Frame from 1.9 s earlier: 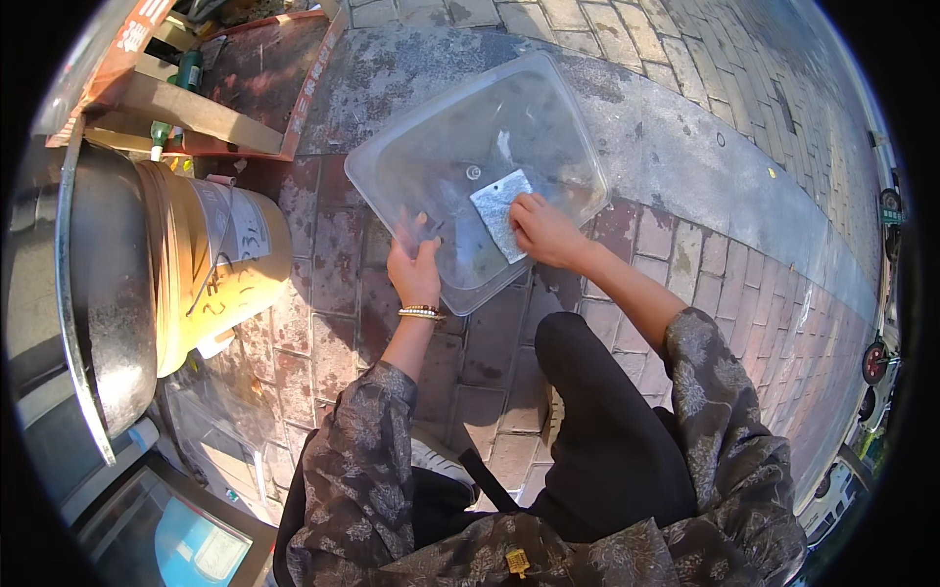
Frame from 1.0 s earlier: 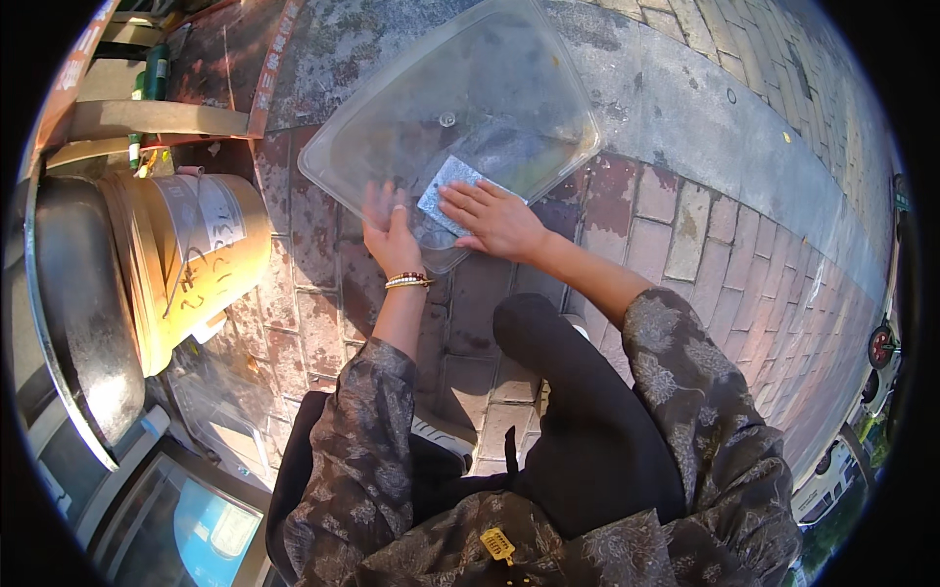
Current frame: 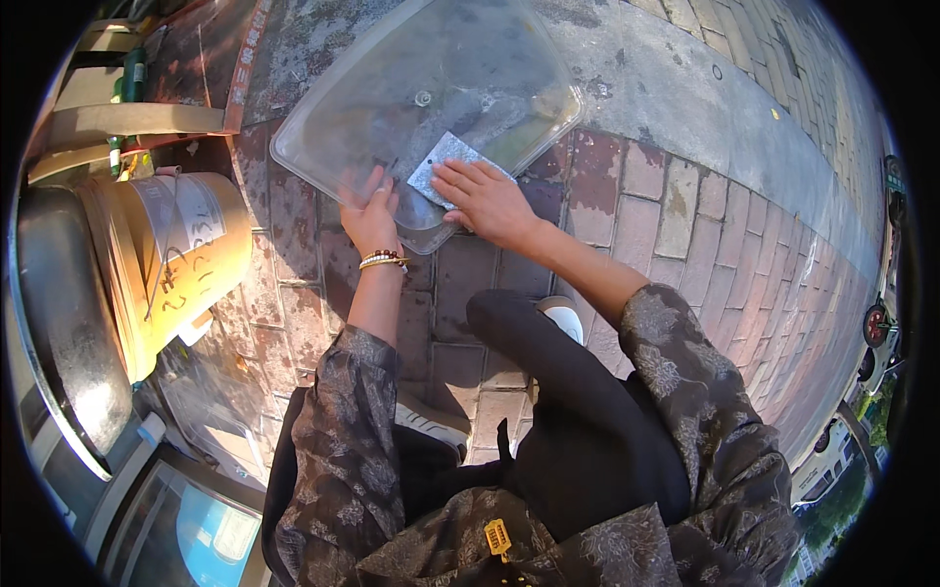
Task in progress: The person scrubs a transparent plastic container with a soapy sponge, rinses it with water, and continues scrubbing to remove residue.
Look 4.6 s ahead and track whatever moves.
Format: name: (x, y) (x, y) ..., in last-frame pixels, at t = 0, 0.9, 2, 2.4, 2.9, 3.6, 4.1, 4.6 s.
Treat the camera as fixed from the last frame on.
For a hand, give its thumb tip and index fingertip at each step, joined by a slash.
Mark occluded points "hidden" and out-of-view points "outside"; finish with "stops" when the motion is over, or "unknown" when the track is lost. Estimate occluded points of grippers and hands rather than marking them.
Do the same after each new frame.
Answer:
transparent plastic container: (429, 110) (434, 104) (439, 114) (436, 112) (432, 112) (445, 102) (430, 102) (419, 87)
silver scouring sponge: (452, 173) (425, 195) (444, 208) (486, 172) (485, 163) (463, 175) (496, 170) (433, 163)
left hand: (382, 185)/(350, 169) (361, 172)/(336, 154) (382, 181)/(356, 167) (381, 187)/(357, 173) (378, 183)/(358, 169) (365, 162)/(353, 145) (325, 100)/(305, 95) (391, 140)/(391, 146)
right hand: (444, 221)/(436, 178) (413, 249)/(397, 202) (440, 234)/(436, 221) (484, 203)/(476, 185) (494, 190)/(487, 173) (464, 202)/(453, 183) (508, 210)/(482, 171) (438, 200)/(427, 156)

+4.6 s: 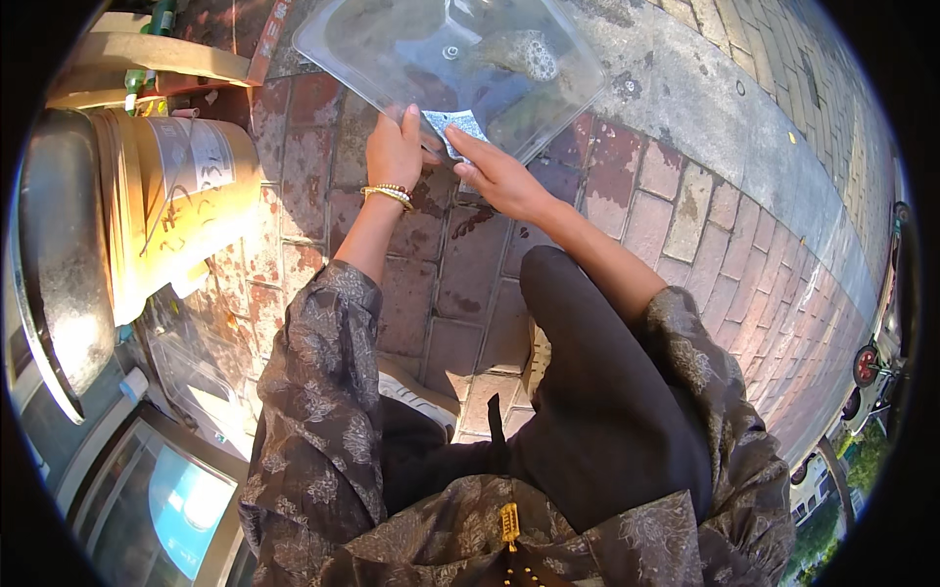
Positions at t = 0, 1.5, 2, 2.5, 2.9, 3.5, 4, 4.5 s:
transparent plastic container: (452, 59) (455, 72) (450, 73) (441, 74) (437, 71) (429, 72) stops
silver scouring sponge: (457, 134) (475, 165) (473, 170) (473, 172) (470, 164) (481, 149) (483, 145) (466, 156)
left hand: (418, 106)/(416, 113) (415, 109)/(412, 124) (405, 113)/(403, 126) (398, 121)/(402, 134) (395, 118)/(398, 134) (392, 118)/(398, 137) (393, 120)/(400, 135) (378, 117)/(391, 143)
right hand: (457, 170)/(452, 126) (474, 182)/(472, 155) (470, 179)/(472, 166) (478, 183)/(478, 166) (463, 181)/(466, 156) (491, 175)/(482, 155) (483, 184)/(478, 150) (459, 177)/(452, 163)

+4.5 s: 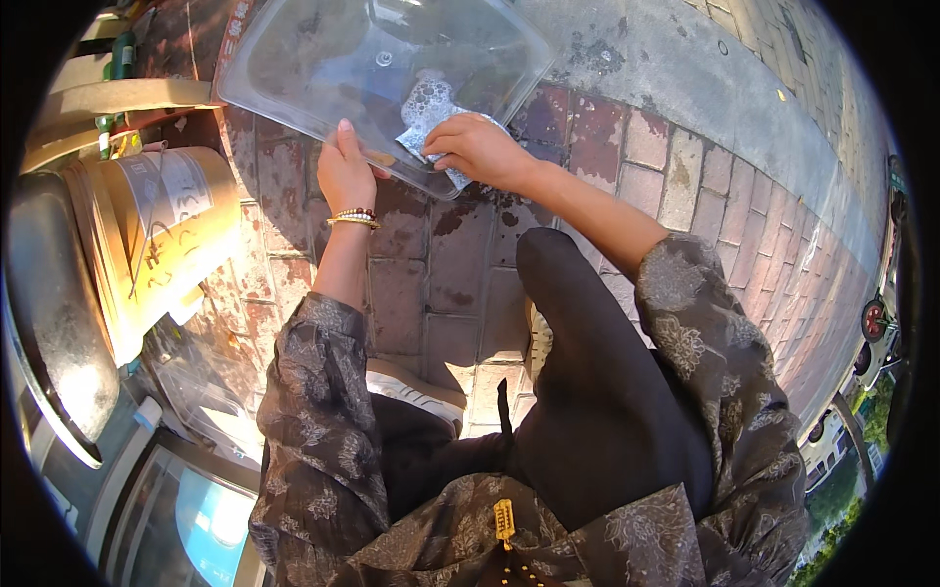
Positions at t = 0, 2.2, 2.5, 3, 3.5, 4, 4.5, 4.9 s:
silver scouring sponge: (441, 147) (462, 131) (478, 111) (477, 104) (435, 154) (416, 168) (430, 159) (471, 117)
right hand: (436, 169)/(427, 156) (475, 158)/(460, 145) (497, 138)/(474, 128) (494, 135)/(475, 119) (456, 185)/(445, 164) (428, 196)/(421, 173) (441, 193)/(425, 170) (502, 146)/(486, 130)

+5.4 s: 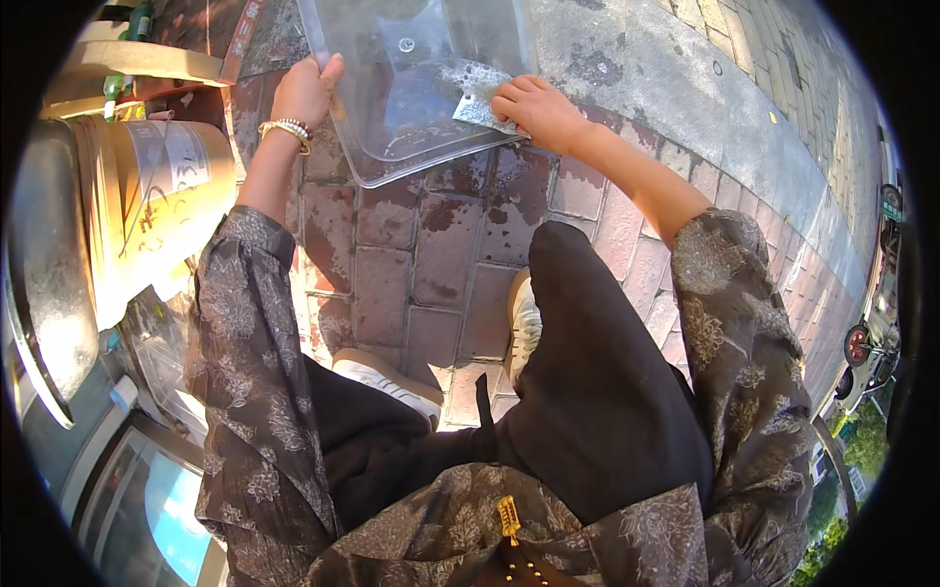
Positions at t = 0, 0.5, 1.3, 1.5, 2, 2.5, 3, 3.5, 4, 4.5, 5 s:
transparent plastic container: (416, 59) (467, 40) (506, 44) (501, 45) (497, 47) (494, 47) (499, 51) (497, 51) (499, 56) (509, 60) (518, 66)
silver scouring sponge: (491, 109) (478, 117) (483, 112) (485, 116) (460, 121) (510, 106) (566, 101) (453, 126) (454, 133) (460, 136) (465, 134)
left hand: (343, 56)/(327, 82) (402, 102)/(377, 108) (447, 99)/(434, 111) (438, 95)/(427, 108) (420, 81)/(409, 97) (418, 81)/(407, 97) (415, 83)/(404, 97) (414, 86)/(404, 101) (421, 85)/(409, 100) stops
right hand: (510, 128)/(494, 119) (494, 144)/(489, 124) (495, 139)/(488, 125) (497, 141)/(494, 124) (466, 151)/(463, 132) (516, 135)/(514, 117) (561, 131)/(559, 111) (454, 158)/(460, 134) (454, 151)/(458, 137) (454, 164)/(458, 139) (451, 167)/(455, 134)

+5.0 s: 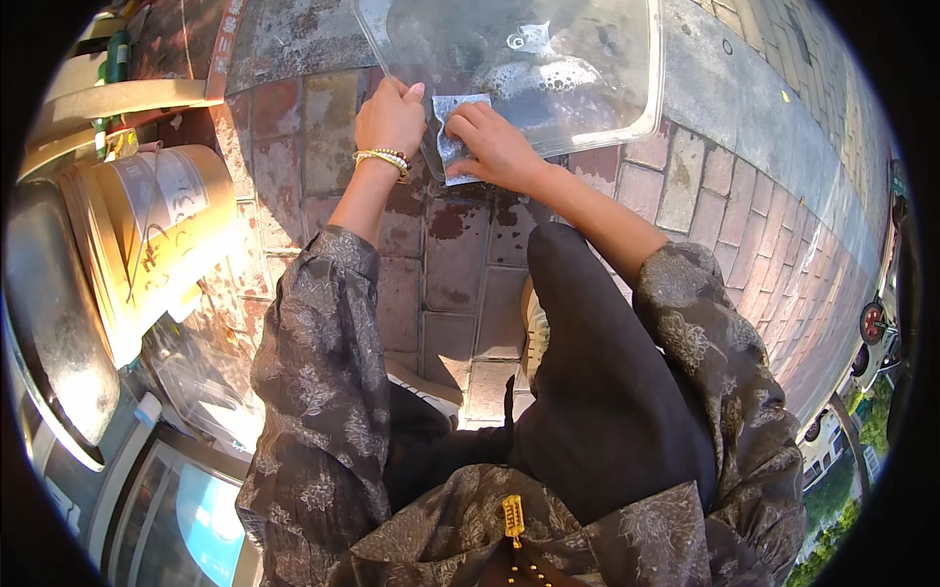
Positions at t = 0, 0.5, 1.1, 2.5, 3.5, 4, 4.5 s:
transparent plastic container: (513, 57) (518, 57) (518, 60) (511, 56) (507, 47) (463, 26) (477, 28)
silver scouring sponge: (463, 135) (453, 138) (459, 143) (526, 127) (600, 109) (473, 116) (546, 79)
left hand: (419, 87)/(405, 100) (420, 83)/(408, 96) (418, 87)/(410, 105) (419, 88)/(408, 106) (408, 28)/(392, 50) (432, 95)/(402, 96) (428, 89)/(429, 107)
right hand: (451, 170)/(453, 137) (444, 164)/(451, 135) (459, 167)/(460, 139) (533, 146)/(527, 124) (618, 146)/(597, 115) (467, 150)/(466, 110) (536, 110)/(529, 86)

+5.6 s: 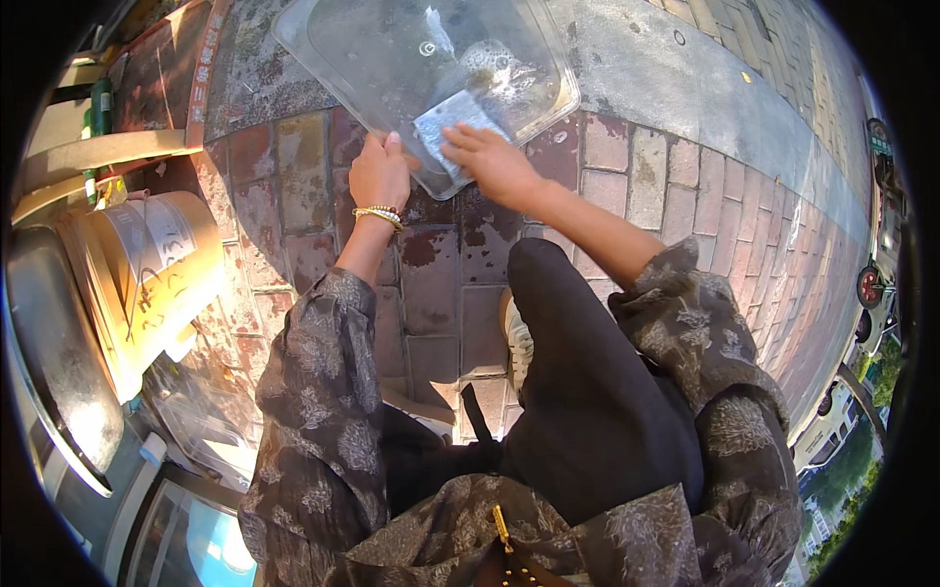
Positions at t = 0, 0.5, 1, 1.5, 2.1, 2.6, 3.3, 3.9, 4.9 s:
silver scouring sponge: (457, 132) (538, 61) (517, 26) (536, 64) (330, 18) outside (467, 111) (466, 163) (522, 111)
left hand: (388, 133)/(387, 145) (381, 127)/(389, 140) (382, 135)/(390, 148) (379, 136)/(386, 151) (365, 148)/(370, 159) (369, 145)/(371, 156) (376, 141)/(379, 154) (380, 144)/(384, 158) (382, 138)/(390, 149)
right hand: (474, 162)/(446, 139) (569, 100)/(531, 70) (508, 48)/(502, 8) (531, 82)/(527, 36) (332, 30)/(309, 11) outside (459, 138)/(448, 112) (473, 176)/(461, 163) (539, 131)/(508, 119)

